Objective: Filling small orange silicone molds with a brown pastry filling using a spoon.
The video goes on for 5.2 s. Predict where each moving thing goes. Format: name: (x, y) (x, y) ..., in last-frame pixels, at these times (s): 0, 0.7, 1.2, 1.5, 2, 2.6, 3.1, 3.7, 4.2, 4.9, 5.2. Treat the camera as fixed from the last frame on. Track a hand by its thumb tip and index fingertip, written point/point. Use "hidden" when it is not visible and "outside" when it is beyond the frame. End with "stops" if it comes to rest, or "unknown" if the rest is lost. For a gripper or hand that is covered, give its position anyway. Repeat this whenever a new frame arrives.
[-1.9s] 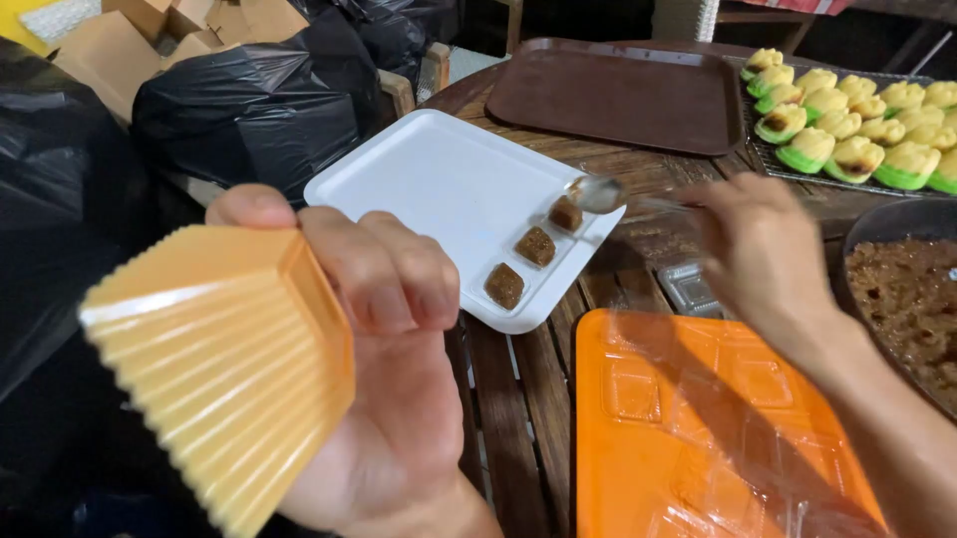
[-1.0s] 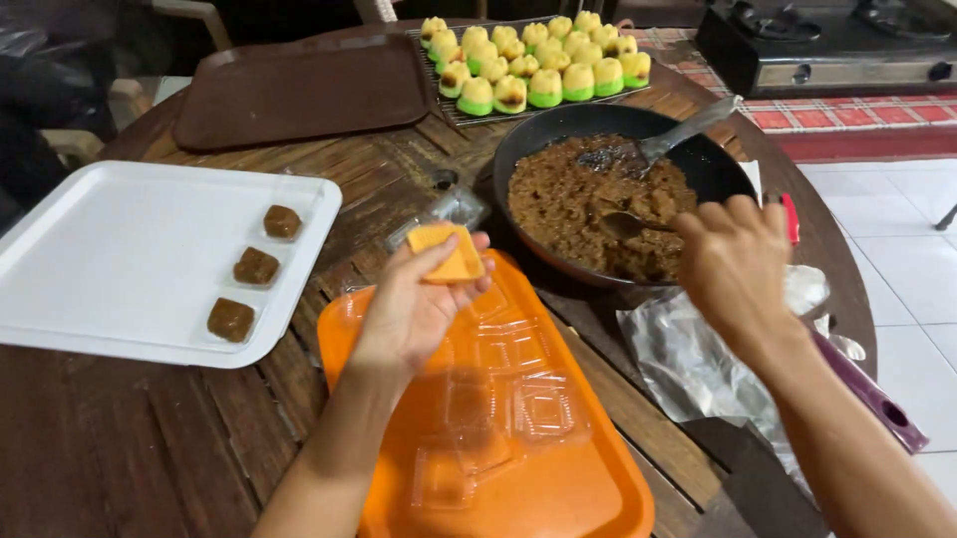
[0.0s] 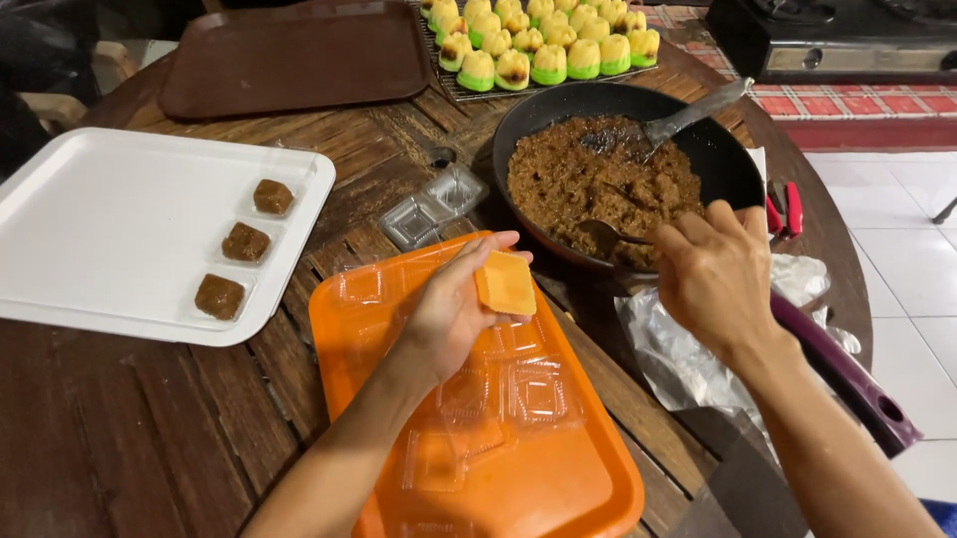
orange square silicone mold: (507, 284) (544, 285) (515, 255) (521, 261) (517, 266) (531, 269) (522, 293) (521, 296) (506, 290) (524, 262) (530, 265)
metal spoon: (622, 239) (613, 245) (617, 211) (594, 223) (597, 242) (606, 244) (588, 260) (595, 276) (591, 286) (611, 266) (612, 259)
left hand: (484, 245)/(512, 238) (529, 249)/(543, 248) (483, 222)/(515, 233) (482, 224)/(536, 242) (474, 217)/(532, 259) (503, 229)/(559, 270) (497, 226)/(537, 317) (508, 221)/(545, 288) (502, 222)/(536, 300) (517, 204)/(545, 290) (517, 214)/(543, 252)
right hand: (672, 248)/(672, 260) (656, 249)/(643, 241) (669, 239)/(652, 226) (619, 264)/(611, 246) (618, 283)/(613, 268) (622, 284)/(621, 267) (614, 291)/(608, 277) (625, 290)/(619, 277) (629, 293)/(627, 281) (640, 288)/(639, 270) (641, 285)/(642, 264)

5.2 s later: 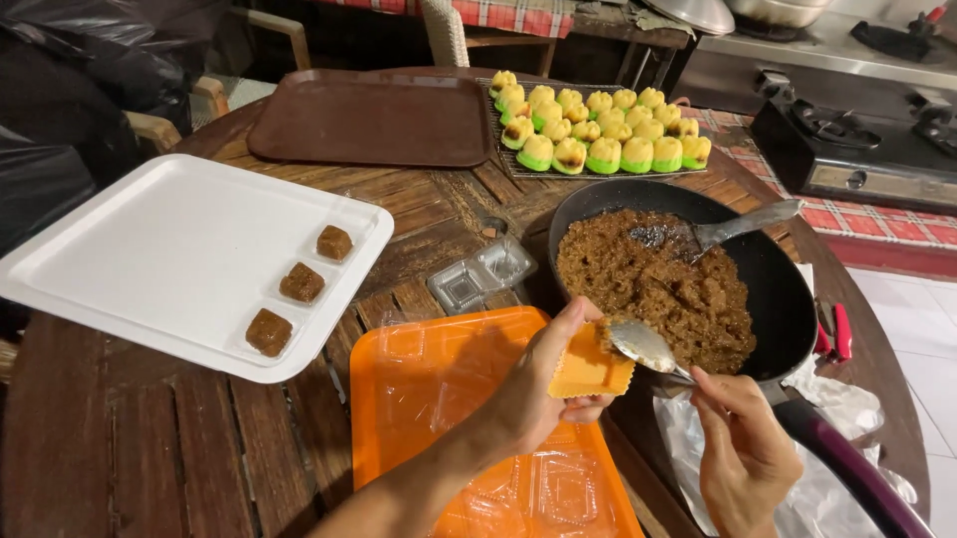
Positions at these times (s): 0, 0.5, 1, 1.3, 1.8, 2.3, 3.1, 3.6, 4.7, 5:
orange square silicone mold: (591, 362) (592, 369) (593, 359) (587, 354) (579, 338) (548, 307) (555, 306) (559, 312) (579, 338) (569, 324)
metal spoon: (665, 363) (676, 358) (676, 355) (682, 356) (713, 326) (639, 276) (609, 294) (658, 290) (675, 332) (679, 300)
left hand: (585, 311)/(603, 349) (574, 322)/(608, 353) (576, 309)/(603, 330) (583, 303)/(603, 375) (558, 294)/(593, 313) (527, 272)/(560, 308) (531, 272)/(571, 305) (536, 269)/(579, 317) (565, 289)/(586, 321) (545, 276)/(579, 307)
right hand: (693, 395)/(697, 374) (708, 389)/(712, 372) (712, 389)/(715, 376) (720, 379)/(728, 371) (756, 367)/(756, 355) (687, 289)/(674, 290) (653, 302)/(650, 314) (716, 331)/(703, 318) (698, 357)/(700, 341) (716, 338)/(715, 326)

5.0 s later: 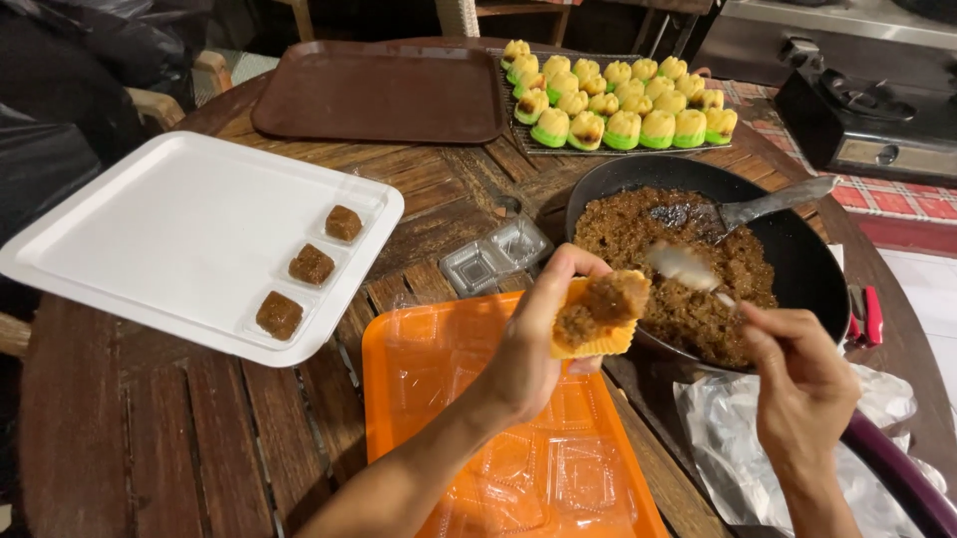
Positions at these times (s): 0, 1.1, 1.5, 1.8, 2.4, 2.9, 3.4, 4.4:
orange square silicone mold: (595, 315) (604, 301) (602, 307) (586, 296) (590, 288) (581, 296) (566, 279) (581, 294)
metal spoon: (709, 287) (672, 315) (647, 316) (670, 318) (654, 313) (631, 328) (665, 340) (635, 287)
left hand: (571, 264)/(606, 296) (575, 265)/(622, 300) (577, 266)/(616, 307) (567, 254)/(602, 296) (563, 261)/(582, 289) (555, 262)/(581, 287) (537, 252)/(577, 281) (556, 267)/(588, 276)
right hand: (749, 328)/(748, 315) (730, 368)/(715, 334) (720, 347)/(701, 325) (753, 355)/(719, 329) (721, 367)/(692, 336) (701, 370)/(675, 342) (748, 372)/(716, 350) (692, 304)/(686, 310)

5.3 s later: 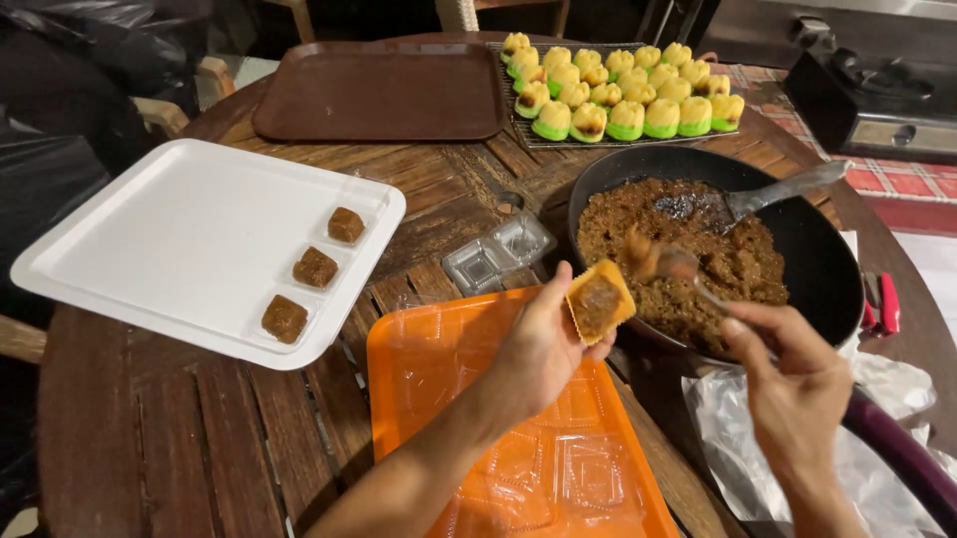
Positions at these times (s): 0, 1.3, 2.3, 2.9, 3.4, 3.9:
orange square silicone mold: (598, 302) (614, 338) (612, 301) (582, 294) (585, 282) (587, 294)
metal spoon: (697, 285) (723, 332) (696, 310) (664, 318) (719, 288) (640, 320)
left hand: (567, 265)/(615, 302) (614, 282)/(650, 349) (582, 273)/(613, 275) (582, 329)/(562, 255) (554, 262)/(590, 256) (567, 266)/(597, 262)
right hand: (728, 329)/(728, 311) (754, 340)/(765, 331) (750, 363)/(724, 333) (741, 363)/(708, 331) (770, 346)/(750, 316) (708, 383)/(687, 346)

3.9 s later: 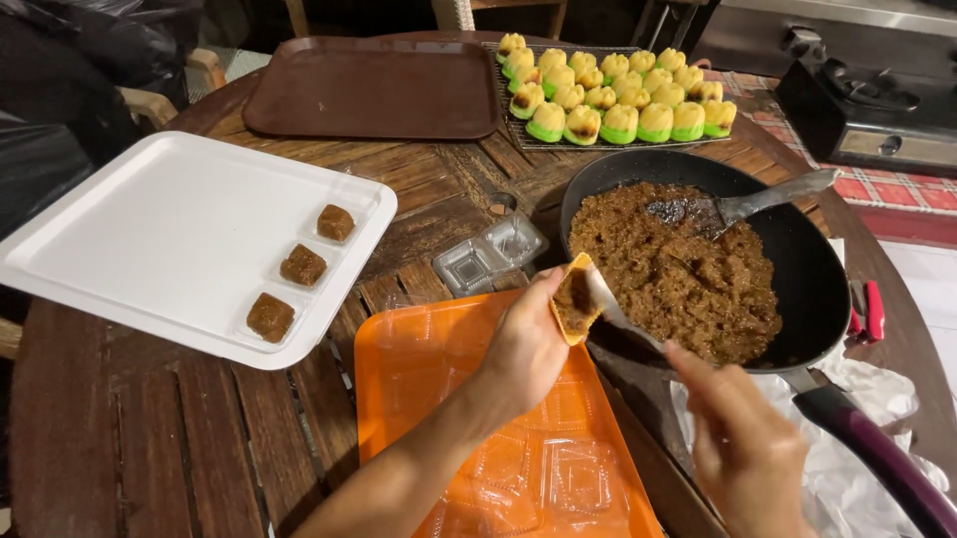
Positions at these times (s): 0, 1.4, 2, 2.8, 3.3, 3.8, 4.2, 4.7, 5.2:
orange square silicone mold: (576, 299) (404, 206) (435, 216) (559, 305) (567, 310) (561, 306) (557, 306) (562, 298) (573, 302)
metal spoon: (628, 326) (531, 310) (520, 306) (666, 276) (680, 261) (657, 225) (613, 234) (638, 286) (659, 285)
left hand: (556, 271)/(586, 267) (359, 185)/(394, 186) (396, 192)/(430, 191) (535, 266)/(559, 276) (544, 271)/(565, 281) (533, 265)/(554, 281) (531, 272)/(552, 283) (537, 276)/(552, 277) (545, 263)/(597, 296)
right hand: (694, 391)/(674, 353) (569, 349)/(562, 332) (554, 341)/(555, 327) (718, 319)/(714, 279) (741, 266)/(739, 280) (713, 239)/(706, 246) (660, 245)/(648, 252) (711, 302)/(691, 302) (711, 329)/(700, 311)

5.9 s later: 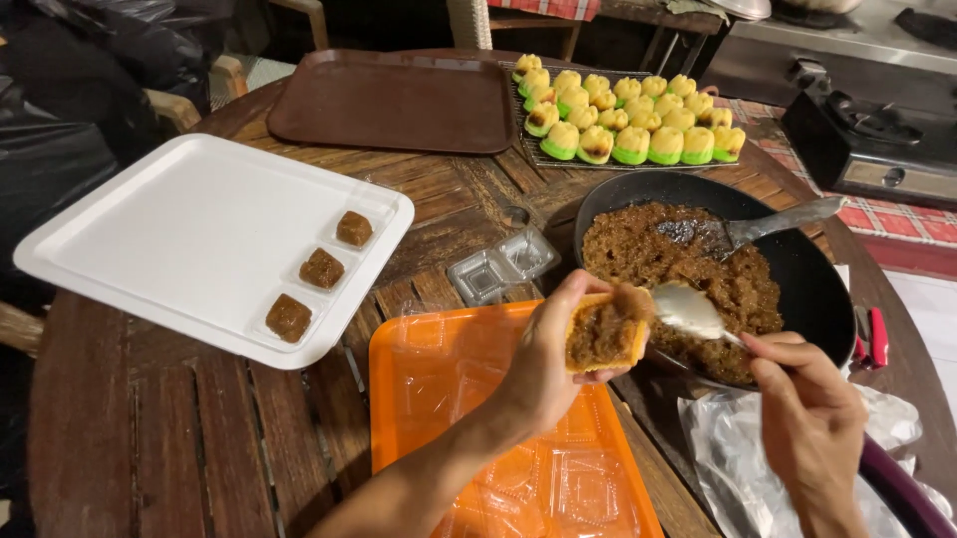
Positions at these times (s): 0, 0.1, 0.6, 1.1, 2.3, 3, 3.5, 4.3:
orange square silicone mold: (606, 330) (607, 328) (612, 324) (612, 333) (610, 329) (602, 310) (600, 320) (595, 317)
metal spoon: (715, 329) (726, 315) (714, 319) (818, 296) (692, 356) (633, 374) (655, 351) (636, 352)
left hand: (582, 284)/(618, 310) (580, 279)/(612, 303) (595, 296)/(618, 293) (593, 301)/(623, 308) (589, 297)/(614, 297) (583, 312)/(609, 291) (581, 296)/(602, 295) (576, 291)/(605, 298)
right hand: (756, 370)/(751, 346) (771, 366)/(764, 339) (755, 368)/(751, 337) (788, 353)/(772, 326) (746, 417)/(731, 395) (695, 446)/(672, 404) (723, 432)/(703, 383) (707, 420)/(679, 383)

